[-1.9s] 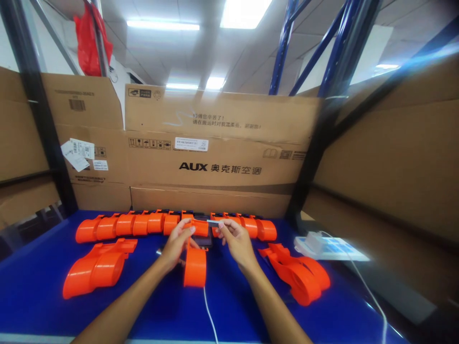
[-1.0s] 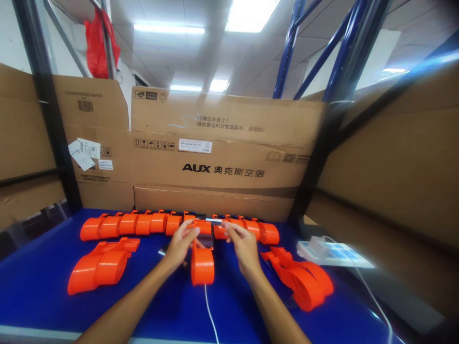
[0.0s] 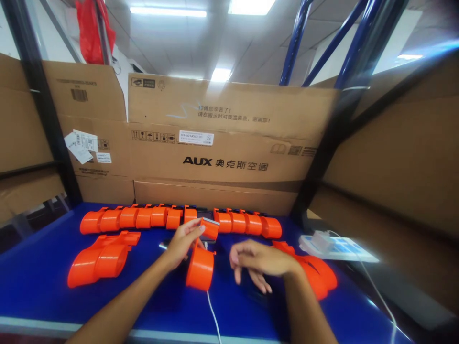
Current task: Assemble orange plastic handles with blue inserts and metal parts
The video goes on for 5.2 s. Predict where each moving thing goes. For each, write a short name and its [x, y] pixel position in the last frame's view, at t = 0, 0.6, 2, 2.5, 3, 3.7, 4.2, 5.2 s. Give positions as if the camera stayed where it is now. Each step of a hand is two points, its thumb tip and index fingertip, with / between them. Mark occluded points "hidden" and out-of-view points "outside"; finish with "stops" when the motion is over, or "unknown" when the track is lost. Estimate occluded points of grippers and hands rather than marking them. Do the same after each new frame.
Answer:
silver metal blade: [211, 221] [210, 220] [207, 222] [202, 222] stops
black plastic guard: hidden [223, 241] [212, 225] [203, 229] [200, 223] stops
blue plastic insert: hidden hidden hidden hidden hidden [218, 225] [215, 228] [207, 234]
left hand: [204, 226]/[205, 218] [202, 225]/[203, 217] [206, 230]/[204, 219] [208, 237]/[206, 221] [204, 231]/[200, 218] stops
right hand: [230, 253]/[233, 263] [222, 243]/[224, 247] [218, 230]/[214, 222] [212, 236]/[205, 224] [218, 245]/[221, 238] [217, 228]/[216, 232] [214, 231]/[215, 230] [211, 236]/[212, 239]

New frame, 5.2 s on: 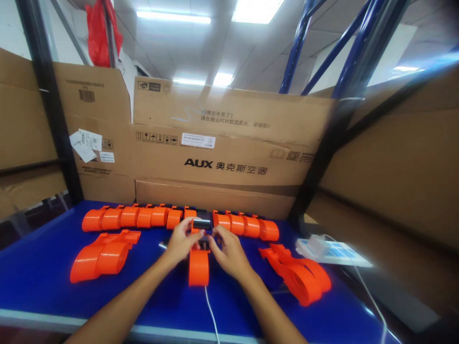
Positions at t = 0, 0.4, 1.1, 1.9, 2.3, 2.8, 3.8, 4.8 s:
orange plastic tape dispenser handle: [199, 259] [196, 261] [196, 265] [180, 234] [184, 240] [189, 247] [210, 246] [190, 227]
blue plastic insert: [207, 234] [208, 230] [206, 232] [174, 203] [179, 206] [185, 212] [202, 224] [202, 225]
left hand: [205, 231]/[201, 221] [205, 231]/[201, 212] [211, 239]/[214, 226] [175, 204]/[185, 202] [180, 208]/[192, 208] [186, 217]/[194, 212] [200, 228]/[195, 215] [200, 228]/[192, 216]
right hand: [211, 236]/[212, 240] [219, 227]/[216, 220] [213, 229]/[218, 226] unknown

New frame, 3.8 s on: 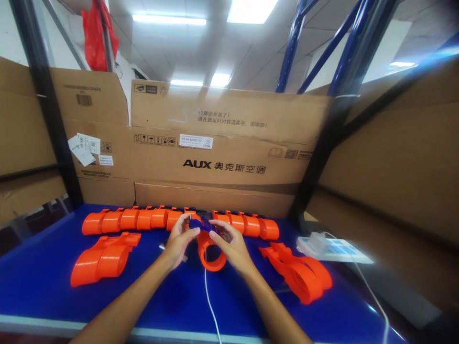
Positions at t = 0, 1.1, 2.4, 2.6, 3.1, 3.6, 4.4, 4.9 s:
orange plastic tape dispenser handle: [209, 247] [190, 228] [141, 247] [142, 254] [152, 253] stops
orange plastic tape dispenser handle: [116, 256] [116, 256] [116, 256] [116, 256] [116, 256] [155, 252] [212, 247] [206, 244]
left hand: [200, 229]/[194, 216] [200, 229]/[192, 217] [147, 243]/[141, 245] [153, 247]/[145, 250] [148, 235]/[146, 226] unknown
right hand: [211, 233]/[210, 220] [202, 248]/[206, 221] [224, 229]/[209, 234] [223, 229]/[208, 235] [223, 230]/[208, 236] [220, 231]/[206, 238] [221, 222]/[217, 222] [206, 240]/[204, 233]

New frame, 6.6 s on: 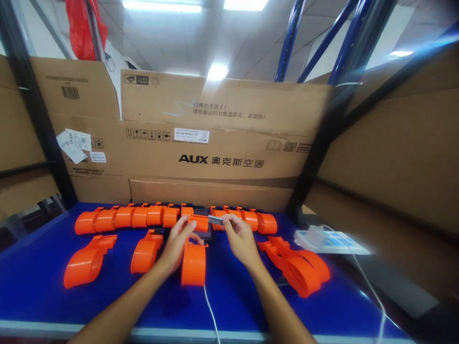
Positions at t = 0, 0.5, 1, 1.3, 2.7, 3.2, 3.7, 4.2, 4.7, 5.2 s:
orange plastic tape dispenser handle: [194, 256] [202, 261] [195, 267] [196, 261] [169, 233] [177, 244] [183, 248] [189, 251] [195, 247] [194, 256]
silver metal blade: [216, 220] [211, 221] [209, 223] [206, 218] [175, 201] [183, 204] [189, 206] [196, 209] [191, 209] [195, 214]
black plastic guard: hidden hidden hidden hidden hidden hidden [248, 268] [219, 228] [209, 212] [200, 219]
left hand: [196, 220]/[195, 221] [204, 228]/[206, 224] [202, 229]/[208, 232] [201, 225]/[204, 221] [167, 204]/[175, 214] [175, 208]/[183, 219] unknown
right hand: [222, 217]/[221, 222] [220, 220]/[217, 223] [218, 223]/[209, 221] [227, 217]/[222, 220] [193, 252]/[189, 250] [269, 288]/[274, 288] [249, 274]/[253, 272] [223, 233]/[224, 231] [215, 216]/[213, 210] [207, 223]/[203, 217]

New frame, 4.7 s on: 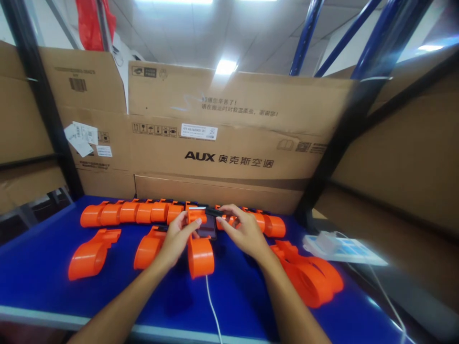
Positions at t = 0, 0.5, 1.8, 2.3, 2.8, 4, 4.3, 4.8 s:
orange plastic tape dispenser handle: [200, 248] [198, 257] [200, 258] [198, 256] [199, 255] [196, 259] stops
silver metal blade: [196, 208] [201, 214] [203, 217] [200, 214] [200, 213] [201, 215] [203, 217] [204, 218]
black plastic guard: [214, 212] [205, 219] [203, 221] [200, 218] [200, 218] [201, 220] [203, 222] [204, 223]
blue plastic insert: hidden hidden [224, 222] [222, 218] [215, 219] [209, 229] stops
left hand: [201, 219]/[199, 216] [205, 225]/[203, 216] [206, 227]/[204, 221] [203, 223]/[202, 218] [203, 223]/[202, 217] [204, 225]/[204, 222] stops
right hand: [221, 217]/[219, 211] [213, 223]/[209, 217] [220, 223]/[215, 221] [219, 219]/[217, 211] [215, 221]/[218, 214] [208, 230]/[218, 233] [206, 232]/[217, 237] [207, 233]/[216, 239]

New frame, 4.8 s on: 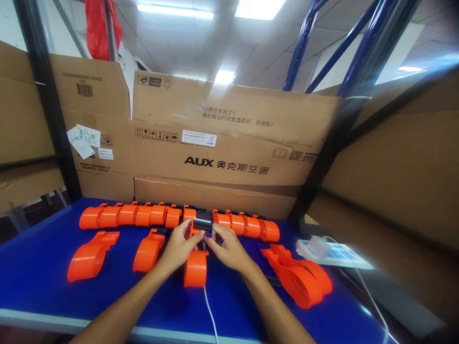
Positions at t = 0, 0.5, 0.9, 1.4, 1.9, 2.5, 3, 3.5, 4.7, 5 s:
orange plastic tape dispenser handle: [196, 260] [196, 270] [199, 268] [193, 262] [194, 262] [196, 263] [202, 262] [199, 252] [214, 245] [191, 225]
blue plastic insert: [207, 232] [208, 231] [205, 230] [196, 225] [196, 224] [196, 221] [202, 226] [194, 220] [204, 223] [203, 222]
left hand: [205, 230]/[202, 224] [208, 234]/[204, 219] [211, 238]/[213, 223] [198, 222]/[202, 219] unknown
right hand: [206, 236]/[214, 241] [216, 225]/[211, 217] [210, 227]/[212, 220] [215, 220]/[209, 220] [183, 267]/[182, 270] [212, 227]/[215, 224] [219, 217]/[218, 215] [207, 226]/[200, 219] [212, 231]/[209, 216] [204, 243]/[206, 216]

